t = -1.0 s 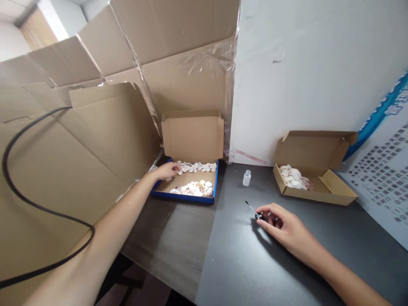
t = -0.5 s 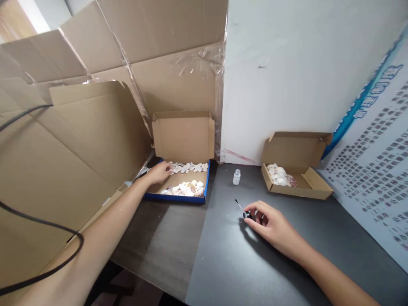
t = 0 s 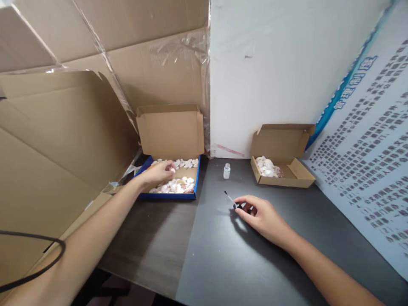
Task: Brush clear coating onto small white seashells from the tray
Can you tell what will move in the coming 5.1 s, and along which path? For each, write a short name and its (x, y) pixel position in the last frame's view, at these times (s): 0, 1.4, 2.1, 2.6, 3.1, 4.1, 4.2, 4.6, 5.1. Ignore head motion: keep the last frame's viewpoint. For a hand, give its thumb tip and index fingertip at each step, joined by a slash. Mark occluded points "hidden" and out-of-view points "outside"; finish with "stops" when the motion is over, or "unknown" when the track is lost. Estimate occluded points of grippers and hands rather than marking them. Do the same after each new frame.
thin brush with black cap handle: (233, 201) (262, 179) (258, 186) (256, 186) (258, 186) (265, 183) (260, 182) (257, 181) (248, 186)
small clear coating bottle: (227, 171) (238, 177) (241, 183) (244, 186) (243, 185) (236, 180) (232, 177) (231, 169) (232, 168)
small white seashell: (172, 169) hidden hidden hidden hidden hidden hidden hidden (223, 183)
left hand: (176, 174)/(176, 172) (241, 181)/(235, 179) (237, 185)/(235, 181) (241, 189)/(239, 183) (240, 188)/(238, 184) (238, 184)/(233, 183) (237, 182)/(231, 181) (233, 174)/(229, 173) (223, 186)/(226, 185)
right hand: (236, 209)/(232, 205) (268, 184)/(268, 180) (262, 191)/(256, 184) (258, 191)/(252, 184) (260, 189)/(255, 182) (268, 181)/(266, 178) (267, 180)/(263, 180) (263, 181)/(260, 180) (248, 189)/(250, 187)

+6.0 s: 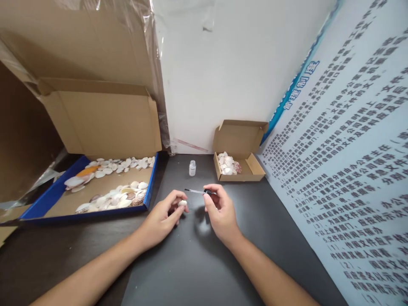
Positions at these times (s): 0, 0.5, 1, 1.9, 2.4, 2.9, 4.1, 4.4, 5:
thin brush with black cap handle: (200, 192) (195, 208) (198, 207) (199, 216) (200, 219) (201, 222) stops
small white seashell: (183, 203) (170, 204) (179, 212) (184, 222) (184, 224) (183, 227) stops
left hand: (188, 205)/(187, 203) (179, 204)/(170, 207) (186, 215)/(180, 217) (190, 227)/(183, 227) (189, 229)/(183, 229) (190, 233)/(182, 233) (189, 236)/(184, 234) stops
right hand: (205, 195)/(203, 191) (198, 212)/(197, 208) (204, 207)/(203, 207) (204, 216)/(203, 214) (205, 217)/(205, 213) (206, 221)/(207, 218) stops

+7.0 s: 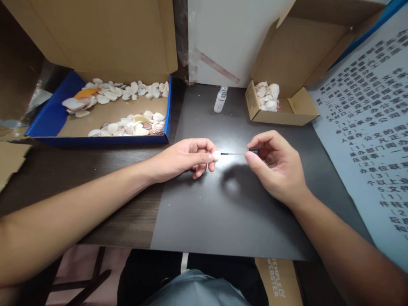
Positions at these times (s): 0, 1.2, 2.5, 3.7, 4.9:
right hand: (245, 155)/(250, 151) (241, 161)/(247, 155) (246, 159)/(248, 155) (244, 159)/(248, 156) (238, 162)/(247, 159)

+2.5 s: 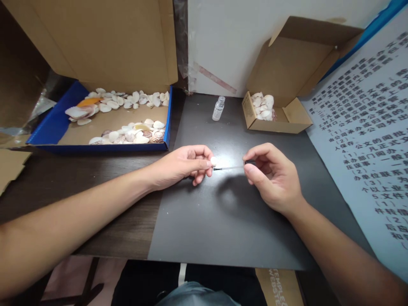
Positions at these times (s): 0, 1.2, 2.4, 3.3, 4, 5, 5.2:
right hand: (243, 167)/(245, 164) (241, 167)/(245, 165) (236, 170)/(244, 168) (235, 172)/(246, 168) (237, 169)/(244, 165) stops

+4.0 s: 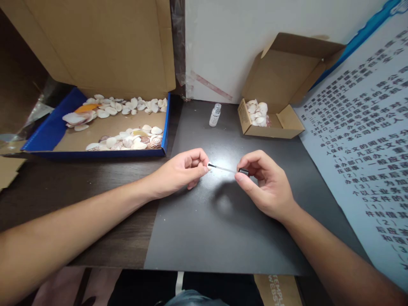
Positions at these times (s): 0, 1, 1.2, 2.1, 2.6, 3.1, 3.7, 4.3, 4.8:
right hand: (233, 175)/(240, 171) (233, 175)/(240, 172) (233, 175)/(239, 170) (233, 177)/(241, 175) (234, 178)/(240, 176) (230, 181)/(238, 179) (231, 178)/(237, 176) (229, 179)/(234, 177) (230, 180)/(234, 178)

